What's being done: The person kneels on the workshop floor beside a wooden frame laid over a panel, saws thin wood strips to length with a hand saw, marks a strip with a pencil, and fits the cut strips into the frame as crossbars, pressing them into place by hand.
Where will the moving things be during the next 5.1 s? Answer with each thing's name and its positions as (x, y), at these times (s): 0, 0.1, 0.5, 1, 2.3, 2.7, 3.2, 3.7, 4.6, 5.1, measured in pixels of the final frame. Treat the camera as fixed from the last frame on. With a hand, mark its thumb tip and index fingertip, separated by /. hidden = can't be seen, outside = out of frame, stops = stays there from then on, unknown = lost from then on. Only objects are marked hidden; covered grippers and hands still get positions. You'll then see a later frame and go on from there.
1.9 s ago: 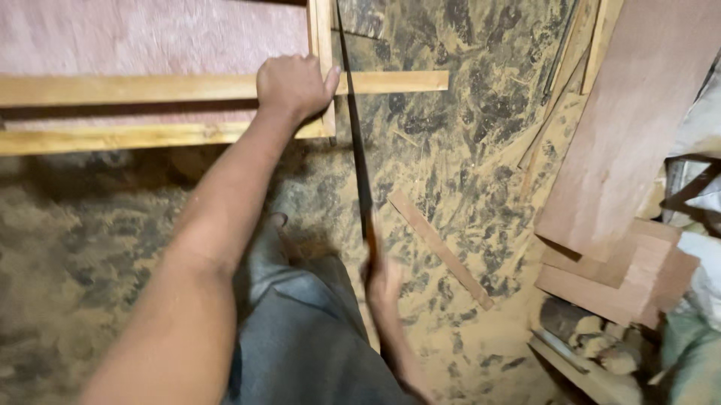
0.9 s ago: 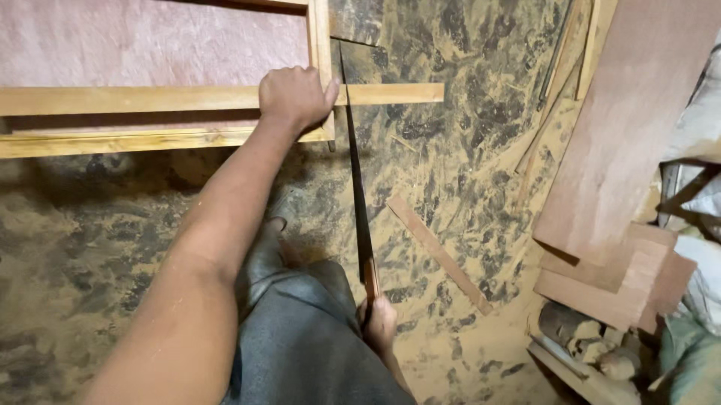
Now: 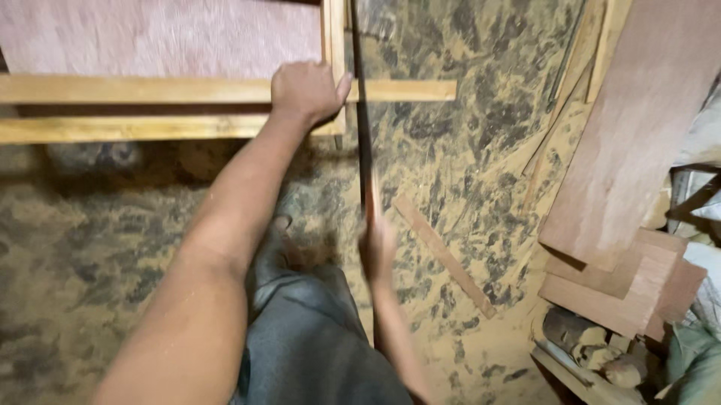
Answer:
hand saw with orange handle: (364, 135) (368, 198) (365, 105) (359, 69) (357, 160) (355, 108) (395, 232) (418, 228) (400, 137) (394, 132)
long wood strip: (197, 90) (198, 91) (199, 89) (191, 87) (148, 80) (119, 81) (139, 81) (127, 87) hidden hidden
short wood offcut: hidden hidden hidden hidden hidden (408, 82) (408, 82) (408, 82) (408, 82) (361, 64)
left hand: (349, 75)/(317, 88) (350, 74)/(315, 92) (350, 77)/(317, 90) (346, 78)/(318, 87) (346, 67)/(317, 76) (346, 66)/(319, 75) (339, 76)/(309, 85) (348, 86)/(333, 67) (313, 93)/(309, 66) (313, 91)/(285, 86)
right hand: (371, 221)/(366, 212) (381, 269)/(369, 255) (378, 196)/(369, 204) (371, 163)/(363, 169) (372, 196)/(360, 209) (367, 177)/(358, 190) (395, 289)/(379, 299) (399, 269)/(382, 280) (386, 181)/(386, 186) (385, 180)/(386, 187)

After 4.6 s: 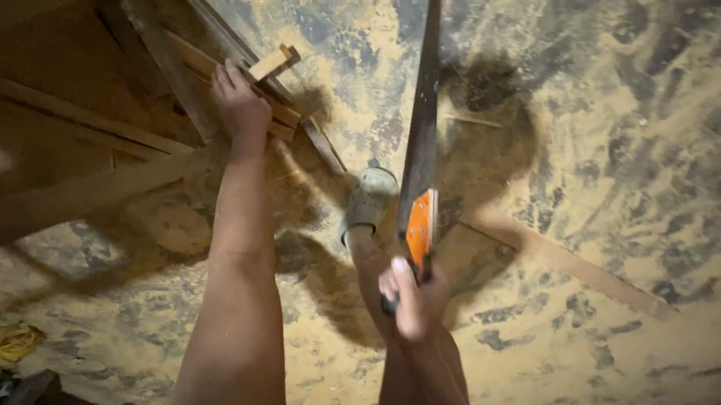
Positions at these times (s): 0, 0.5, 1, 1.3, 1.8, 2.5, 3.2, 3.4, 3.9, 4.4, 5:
hand saw with orange handle: (422, 146) (405, 112) (407, 124) (442, 174) (517, 384) outside outside outside hidden hidden hidden
short wood offcut: (270, 64) (232, 73) (224, 93) (303, 158) (21, 250) hidden outside outside outside outside outside
medium-length wood strip: (203, 64) (203, 64) (234, 80) (312, 131) hidden hidden hidden hidden hidden hidden hidden
left hand: (261, 88)/(224, 46) (266, 77)/(221, 88) (264, 102)/(267, 104) (339, 187)/(332, 159) outside/(165, 309) unknown
right hand: (399, 261)/(401, 269) (396, 263)/(401, 270) (398, 253)/(403, 261) (409, 235)/(408, 249) (471, 290)/(467, 309) (329, 383)/outside (276, 404)/outside outside outside outside outside

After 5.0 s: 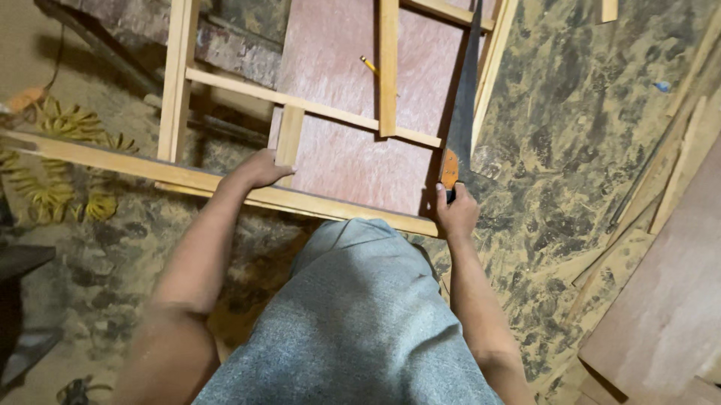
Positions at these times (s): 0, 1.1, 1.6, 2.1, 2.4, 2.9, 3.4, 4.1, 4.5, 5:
long wood strip: (208, 182) (342, 125) (434, 80) (393, 106) (376, 103) (397, 120) (387, 125) (405, 117) (396, 110) (465, 72)
short wood offcut: (288, 138) (292, 133) (288, 123) (287, 139) (288, 142) (284, 142) (284, 144) (289, 144) (290, 142) (287, 150)
left hand: (295, 174)/(283, 164) (332, 137)/(311, 117) (295, 142)/(276, 123) (292, 156)/(274, 140) (290, 161)/(273, 145) (291, 159)/(277, 147) (290, 159)/(274, 147) (293, 155)/(277, 147) (296, 153)/(282, 148) (360, 128)/(339, 99)
right hand: (440, 184)/(452, 191) (403, 217)/(419, 212) (428, 221)/(431, 223) (413, 231)/(422, 232) (409, 233)/(420, 235) (414, 233)/(424, 233) (412, 237)/(422, 238) (419, 234)/(429, 234) (416, 236)/(427, 237) (439, 215)/(441, 218)

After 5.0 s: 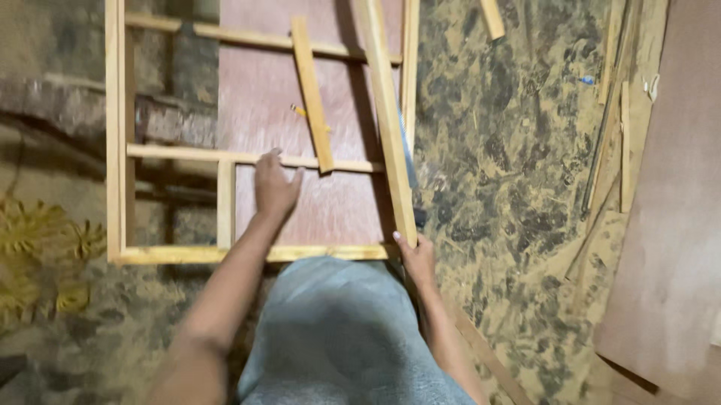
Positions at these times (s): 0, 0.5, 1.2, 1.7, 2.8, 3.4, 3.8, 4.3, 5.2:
long wood strip: (384, 101) (446, 106) (426, 78) (450, 87) (403, 70) stops
medium-length wood strip: (312, 94) (356, 102) (371, 117) (400, 115) (244, 84) (259, 95) (307, 129) (325, 163) (319, 173)
left hand: (302, 169)/(276, 146) (357, 137)/(339, 103) (377, 145)/(367, 128) (396, 142)/(386, 117) (251, 115)/(247, 102) (263, 126)/(273, 120) (296, 184)/(307, 167) (288, 193)/(291, 165) (288, 204)/(293, 174)
right hand: (398, 235)/(402, 238) (428, 249)/(427, 258) (410, 234)/(409, 241) (418, 245)/(415, 258) (386, 176)/(396, 168) (336, 186)/(340, 172) (313, 150)/(320, 124) (379, 144)/(396, 116) (402, 130)/(406, 128)

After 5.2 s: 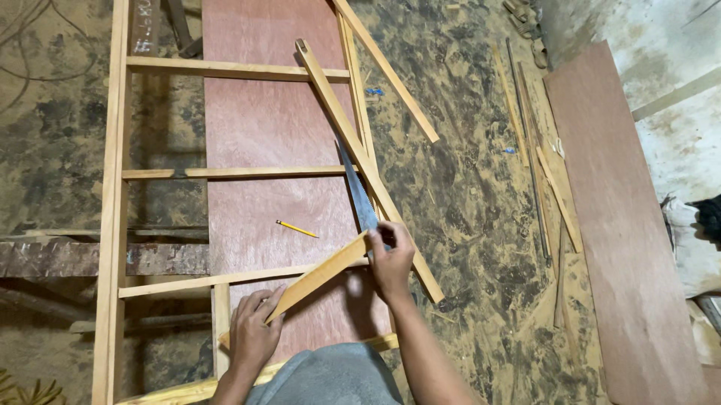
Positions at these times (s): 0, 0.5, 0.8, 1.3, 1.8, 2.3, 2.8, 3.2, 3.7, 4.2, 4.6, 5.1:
short wood offcut: (222, 321) (222, 321) (222, 321) (224, 321) (229, 332) (289, 324) (271, 333) stops
medium-length wood strip: (310, 281) (304, 281) (300, 302) (325, 247) (328, 254) (312, 252) (228, 215) (219, 221) (208, 232) (214, 273) (225, 265) (228, 248)
yellow pencil: (297, 228) (297, 228) (297, 228) (297, 228) (297, 228) (297, 228) (297, 228) (297, 228) (297, 228) (297, 228) (290, 236) (256, 235)
left hand: (281, 316)/(282, 285) (273, 313)/(279, 285) (272, 312)/(288, 288) (246, 332)/(215, 318) (248, 336)/(252, 326) (295, 336)/(283, 315) (213, 236)/(205, 225) (215, 228)/(221, 224) (178, 262)/(175, 258) (199, 334)/(196, 343) (214, 329)/(218, 330) (227, 302)/(221, 299)
right hand: (376, 230)/(379, 228) (360, 242)/(363, 241) (311, 314)/(306, 282) (322, 268)/(325, 255) (322, 273)/(327, 265) (307, 266)/(305, 263) (214, 220)/(223, 220) (206, 219)/(214, 222) (218, 259)/(218, 246) (207, 286)/(190, 270) (290, 241)/(292, 234) (242, 218)/(244, 228)

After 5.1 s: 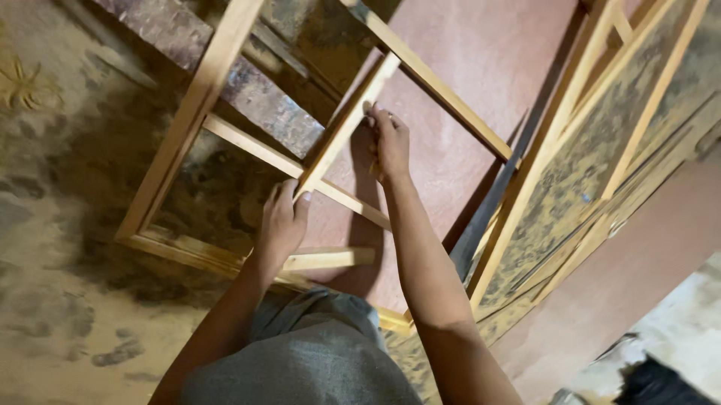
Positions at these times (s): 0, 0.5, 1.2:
yellow pencil: (381, 146) (383, 135) (396, 141)
left hand: (305, 193)/(299, 180) (304, 209)/(295, 190) (306, 212)/(300, 197)
right hand: (377, 109)/(370, 121) (386, 106)/(383, 116) (404, 104)/(401, 116)

